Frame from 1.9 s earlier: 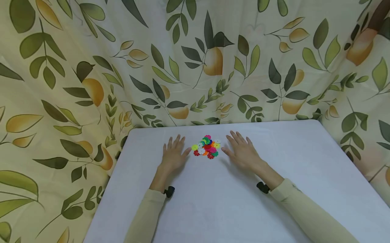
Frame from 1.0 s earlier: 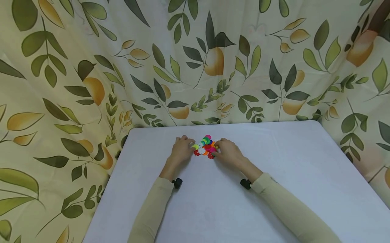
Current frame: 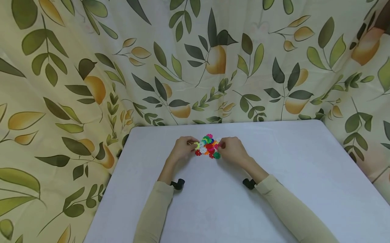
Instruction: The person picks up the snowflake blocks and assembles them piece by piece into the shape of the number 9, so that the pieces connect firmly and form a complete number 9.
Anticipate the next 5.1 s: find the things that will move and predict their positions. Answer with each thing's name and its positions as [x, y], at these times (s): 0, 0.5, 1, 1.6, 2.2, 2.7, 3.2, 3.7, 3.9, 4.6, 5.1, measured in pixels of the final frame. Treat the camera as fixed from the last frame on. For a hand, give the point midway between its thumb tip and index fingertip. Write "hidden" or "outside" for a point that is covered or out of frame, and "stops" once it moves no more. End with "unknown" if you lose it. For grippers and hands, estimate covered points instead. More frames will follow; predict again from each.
yellow snowflake block: [197, 145] [203, 144] [205, 144] [206, 144] [205, 149] [202, 146] [200, 146] [200, 146] [200, 146] [200, 147] [202, 149]
pink snowflake block: [218, 146] [210, 144] [211, 142] [211, 142] [210, 146] [208, 144] [205, 142] [205, 146] [205, 145] [206, 144] [208, 146]
green snowflake block: [216, 155] [216, 155] [216, 155] [216, 155] [216, 155] [216, 155] [217, 154] [218, 157] [218, 157] [216, 143] [214, 145]
left hand: [205, 144] [209, 141] [211, 141] [212, 141] [212, 144] [209, 142] [207, 142] [213, 142] [215, 142] [214, 143] [215, 145]
right hand: [225, 148] [219, 144] [219, 144] [219, 144] [218, 146] [218, 146] [223, 156] [224, 158] [225, 156] [224, 141] [222, 142]

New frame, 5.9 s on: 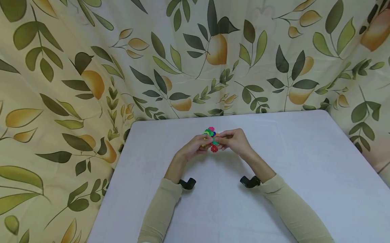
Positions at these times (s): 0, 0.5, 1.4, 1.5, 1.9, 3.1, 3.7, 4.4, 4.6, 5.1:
yellow snowflake block: [204, 146] [198, 137] [197, 145] [197, 144] [195, 144] [199, 149] [196, 147] [196, 150] stops
green snowflake block: [215, 142] [210, 139] [208, 140] [208, 139] [207, 139] [207, 141] [203, 139] stops
red snowflake block: [215, 148] [214, 148] [219, 151] [219, 151] [213, 142] [211, 138] hidden hidden hidden hidden
left hand: [220, 141] [215, 140] [213, 140] [214, 140] [212, 139] [213, 138] stops
right hand: [222, 138] [221, 144] [225, 153] [225, 153] [222, 142] [219, 139] [225, 135] [229, 132] [229, 132] [223, 133]

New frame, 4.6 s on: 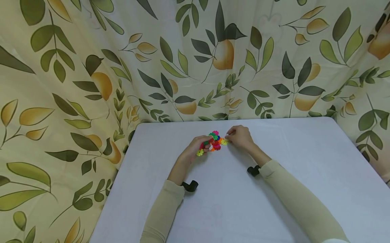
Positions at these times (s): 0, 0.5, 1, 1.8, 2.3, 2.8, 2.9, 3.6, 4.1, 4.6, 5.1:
white snowflake block: [227, 136] [219, 139] [218, 139] [214, 137] [209, 137] [210, 139] [210, 139] [209, 138] [208, 138] [209, 139] [209, 142]
red snowflake block: [215, 144] [215, 144] [215, 144] [215, 144] [215, 144] [215, 143] [215, 143] [216, 136] [214, 136] [214, 139] [214, 140]
right hand: [233, 136] [227, 137] [227, 137] [224, 136] [224, 142] [222, 144] [222, 143] [225, 135] [224, 137] [223, 139] [223, 141]

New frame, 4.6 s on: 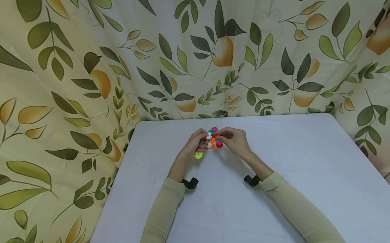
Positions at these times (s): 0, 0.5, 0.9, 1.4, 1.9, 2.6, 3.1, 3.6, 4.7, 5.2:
red snowflake block: [214, 136] [214, 138] [212, 136] [209, 134] [208, 134] hidden hidden hidden [203, 139] [202, 139]
yellow snowflake block: hidden hidden hidden [225, 140] [223, 136] [216, 134] [216, 136] [215, 136] [212, 133] [210, 130]
right hand: [223, 137] [223, 138] [221, 135] [232, 140] [231, 136] [225, 132] [224, 134] [224, 134] [225, 143] [227, 142]

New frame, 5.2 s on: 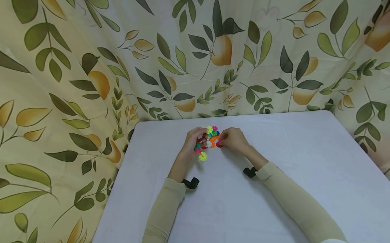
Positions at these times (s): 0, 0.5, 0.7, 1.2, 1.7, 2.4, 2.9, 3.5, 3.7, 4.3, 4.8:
yellow snowflake block: [202, 156] [206, 157] [207, 156] [210, 158] [213, 161] [214, 164] [211, 162] [212, 162] [210, 164] [213, 165] [212, 167]
pink snowflake block: [199, 151] [201, 153] [202, 153] [206, 155] [207, 158] [209, 160] [206, 159] [206, 159] [205, 160] stops
green snowflake block: [197, 146] [197, 149] [198, 149] [200, 152] [202, 154] [204, 156] [201, 156] [201, 157] stops
yellow snowflake block: [210, 130] [209, 130] [209, 130] [209, 132] [210, 134] [210, 136] [207, 136] [204, 136] [205, 136] [207, 140] [207, 141]
pink snowflake block: [220, 141] [217, 132] [216, 131] [215, 132] [216, 133] [215, 134] [212, 133] [210, 134] [210, 134] [212, 136] hidden
red snowflake block: [219, 145] [219, 145] [219, 145] [219, 145] [219, 145] [219, 145] [219, 145] [219, 146] [220, 144] [220, 138] [218, 137]
left hand: [213, 132] [213, 132] [215, 131] [214, 134] [215, 136] [217, 133] [218, 133] [216, 133] [217, 133] [219, 135] [220, 136]
right hand: [227, 141] [225, 133] [225, 133] [224, 134] [224, 135] [223, 134] [225, 140] [226, 145] [227, 144] [228, 135] [228, 133]

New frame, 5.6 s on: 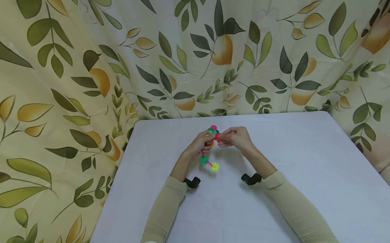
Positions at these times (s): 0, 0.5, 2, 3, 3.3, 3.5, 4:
yellow snowflake block: [215, 167] [211, 161] [215, 158] [218, 160] stops
white snowflake block: hidden [197, 146] [194, 150] [198, 152] stops
yellow snowflake block: [206, 140] [201, 138] [195, 140] [199, 141] stops
red snowflake block: [217, 138] [211, 130] [201, 131] [207, 133] [207, 133] [206, 133] [208, 136]
white snowflake block: hidden [208, 143] [211, 142] [214, 131] [214, 131] [214, 132] [213, 134]
left hand: [220, 136] [215, 133] [209, 131] [213, 132] stops
right hand: [227, 135] [224, 131] [220, 139] [220, 133] [220, 133] [220, 134] [222, 136]

